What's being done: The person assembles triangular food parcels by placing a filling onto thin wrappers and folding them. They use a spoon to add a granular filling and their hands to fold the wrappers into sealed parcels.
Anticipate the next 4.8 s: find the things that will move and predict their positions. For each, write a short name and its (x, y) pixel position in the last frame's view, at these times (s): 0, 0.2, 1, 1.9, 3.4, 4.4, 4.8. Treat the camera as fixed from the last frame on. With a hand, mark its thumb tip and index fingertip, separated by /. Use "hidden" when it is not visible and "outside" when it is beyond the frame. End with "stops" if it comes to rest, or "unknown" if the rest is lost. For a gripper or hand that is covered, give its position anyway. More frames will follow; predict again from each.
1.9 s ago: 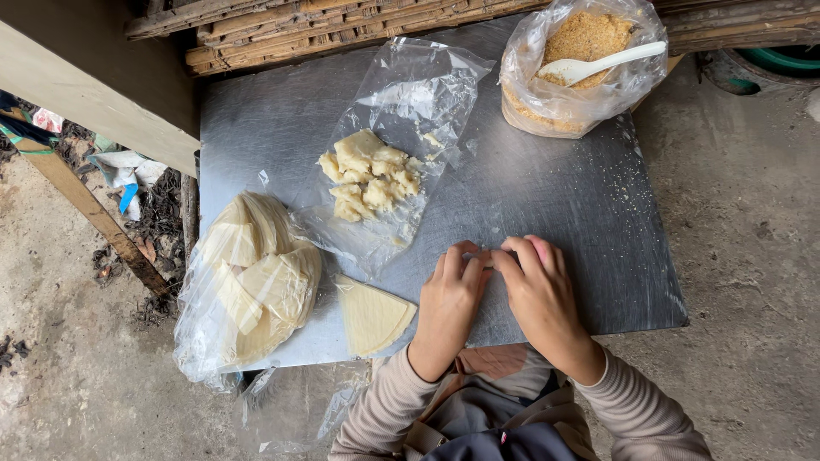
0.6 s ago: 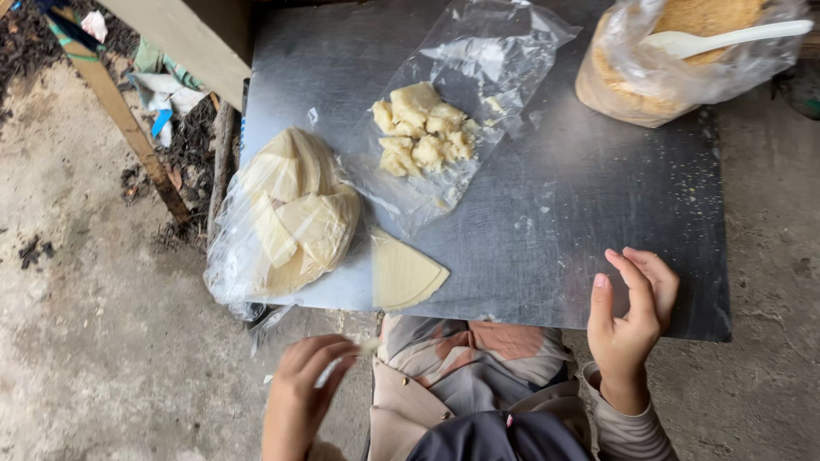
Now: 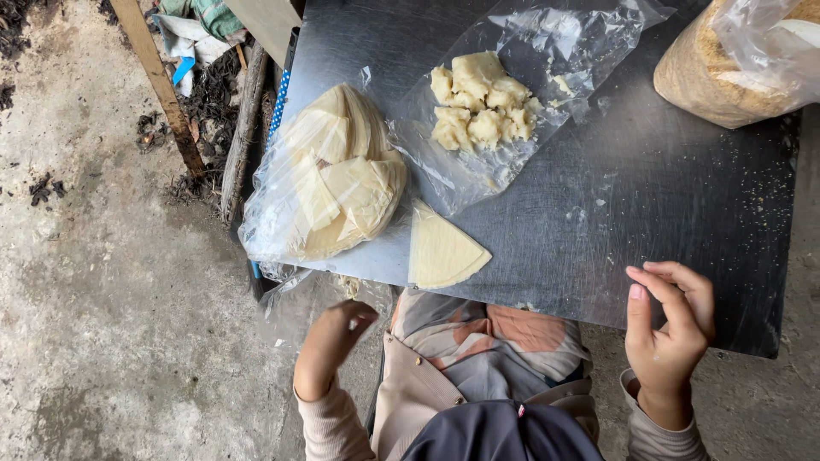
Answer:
thin triangular wrapper: hidden hidden (458, 258) (543, 293) (626, 146) (693, 50) (637, 87)
thin triangular wrapper: hidden hidden hidden (521, 307) (513, 282) (520, 290) (520, 290)
left hand: (372, 317)/(377, 311) (441, 323)/(439, 310) (444, 258)/(441, 249) (512, 296)/(520, 289) (504, 282)/(509, 265) (510, 289)/(516, 282) (511, 289)/(517, 284)
right hand: (635, 281)/(633, 273) (597, 283)/(593, 272) (550, 299)/(542, 287) (534, 297)/(550, 279) (568, 211)/(558, 181) (685, 89)/(690, 83) (636, 122)/(641, 118)

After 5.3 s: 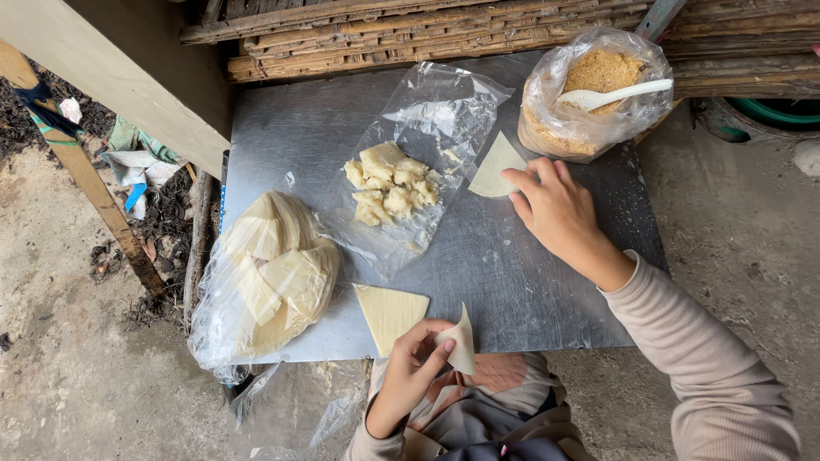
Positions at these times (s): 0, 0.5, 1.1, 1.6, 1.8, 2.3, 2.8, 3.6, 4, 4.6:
thin triangular wrapper: (460, 343) (459, 333) (519, 209) (518, 214) (509, 222) (507, 200) (504, 211) (512, 205) stops
thin triangular wrapper: hidden hidden hidden hidden hidden (393, 327) (400, 325) (415, 312) (407, 299) (470, 227)
left hand: (451, 343)/(455, 335) (453, 325)/(443, 294) (409, 340)/(405, 327) (401, 341)/(400, 329) (394, 343)/(395, 332) (385, 322)/(383, 311) (398, 314)/(393, 300) (418, 323)/(409, 303) (402, 328)/(396, 312) (396, 348)/(392, 341)
right hand: (510, 196)/(507, 176) (471, 326)/(458, 306) (525, 235)/(544, 243) (534, 202)/(540, 189) (521, 217)/(524, 208) (522, 207)/(522, 178) (512, 225)/(525, 188) (431, 311)/(434, 297) (430, 333)/(422, 297) (499, 237)/(495, 229)

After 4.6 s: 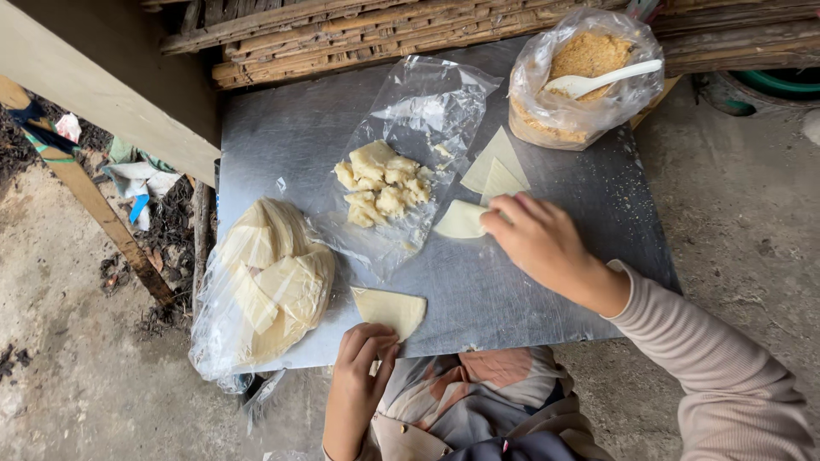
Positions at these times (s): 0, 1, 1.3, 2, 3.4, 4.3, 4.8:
thin triangular wrapper: (464, 222) (506, 245) (545, 213) (594, 246) (493, 225) stops
thin triangular wrapper: hidden hidden hidden hidden hidden (393, 333) (463, 313)
left hand: (396, 349)/(391, 341) (392, 343)/(390, 335) (416, 304)/(417, 290) (473, 219)/(482, 208) (410, 352)/(404, 328) (382, 329)/(379, 322) (446, 381)/(427, 350)
right hand: (493, 230)/(489, 222) (543, 259)/(535, 249) (574, 202)/(568, 198) (586, 238)/(583, 222) (531, 280)/(501, 256) (409, 330)/(406, 322) (474, 329)/(470, 321)

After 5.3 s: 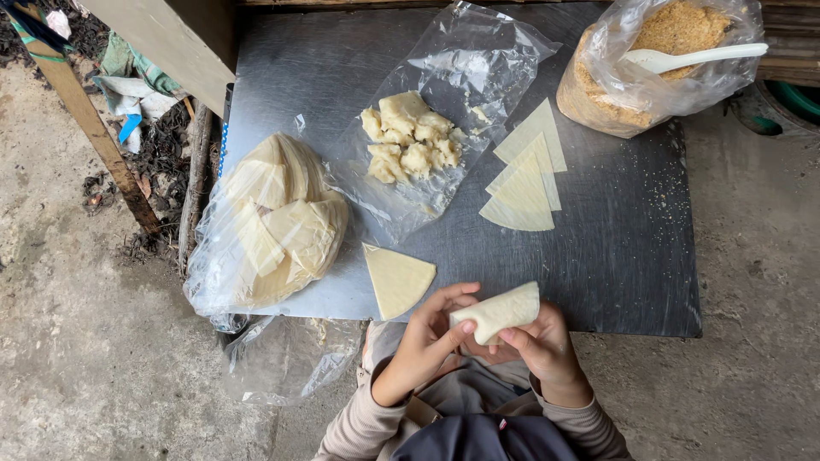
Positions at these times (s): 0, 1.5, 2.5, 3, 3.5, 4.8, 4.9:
thin triangular wrapper: (500, 311) (525, 296) (513, 243) (518, 236) stops
thin triangular wrapper: (477, 320) (460, 300) (430, 308) (436, 304) (502, 283) (508, 275) (507, 274)
left hand: (473, 323)/(478, 284) (425, 301)/(427, 288) (423, 297)/(422, 286) (426, 300)/(427, 286) (484, 311)/(484, 281) (477, 258)/(479, 248) (480, 268)/(481, 251)
right hand: (503, 331)/(494, 311) (558, 298)/(559, 286) (535, 225)/(544, 221) (505, 265)/(511, 242) (514, 270)/(522, 263) (524, 254)/(531, 250) (525, 251)/(531, 246)

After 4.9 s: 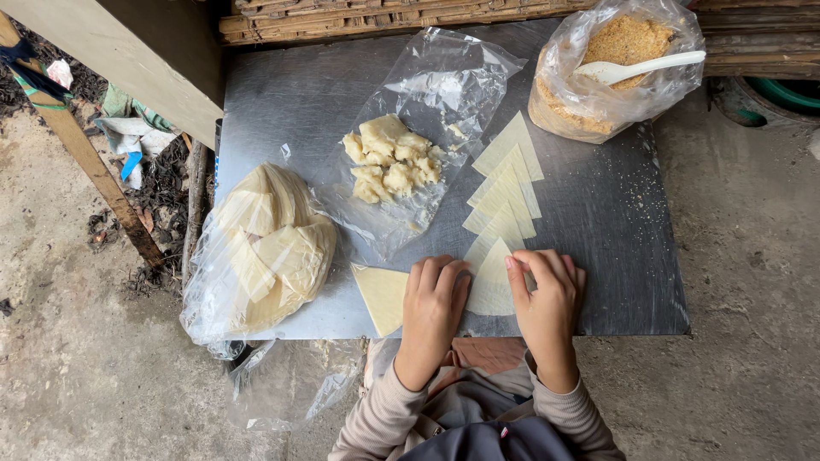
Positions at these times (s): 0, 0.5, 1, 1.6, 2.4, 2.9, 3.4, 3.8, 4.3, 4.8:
thin triangular wrapper: hidden hidden hidden hidden (391, 320) (367, 297) (316, 292) (419, 302) (469, 364) (473, 292)
left hand: (465, 280)/(463, 264) (407, 323)/(398, 305) (402, 335)/(394, 314) (397, 336)/(390, 319) (386, 313)/(383, 305) (345, 292)/(342, 289) (299, 298)/(295, 278) (391, 326)/(382, 305) (456, 370)/(454, 338) (437, 292)/(437, 284)
right hand: (508, 260)/(514, 254) (502, 314)/(512, 296) (500, 318)/(510, 306) (492, 320)/(501, 305) (411, 350)/(403, 320) (405, 345)/(395, 326) (402, 345)/(396, 325) (419, 340)/(433, 321) (481, 364)/(484, 355) (523, 315)/(526, 295)

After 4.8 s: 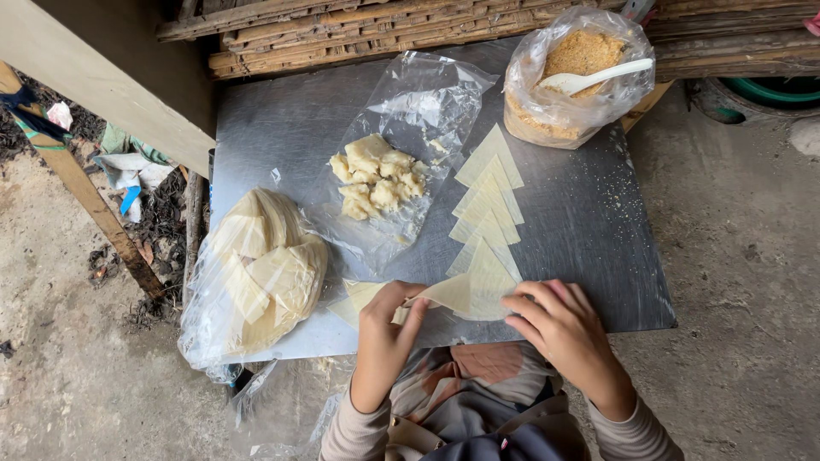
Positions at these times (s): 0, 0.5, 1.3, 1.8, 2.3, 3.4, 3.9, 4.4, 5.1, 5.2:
thin triangular wrapper: (459, 297) (458, 296) (491, 298) (480, 317) stops
left hand: (423, 300)/(423, 292) (418, 291)/(418, 289) (475, 316)/(481, 300) (447, 342)/(451, 331) (445, 353)/(455, 333) (450, 333)/(448, 324) (450, 330)/(448, 322) (450, 330)/(446, 324) (452, 321)/(439, 297) (466, 325)/(448, 281)
right hand: (509, 317)/(511, 297) (494, 321)/(497, 307) (509, 308)/(511, 281) (504, 339)/(494, 326) (512, 358)/(492, 334) (423, 201)/(389, 193) (416, 211)/(395, 214) (427, 211)/(404, 216) (503, 276)/(473, 282) (514, 287)/(480, 288)

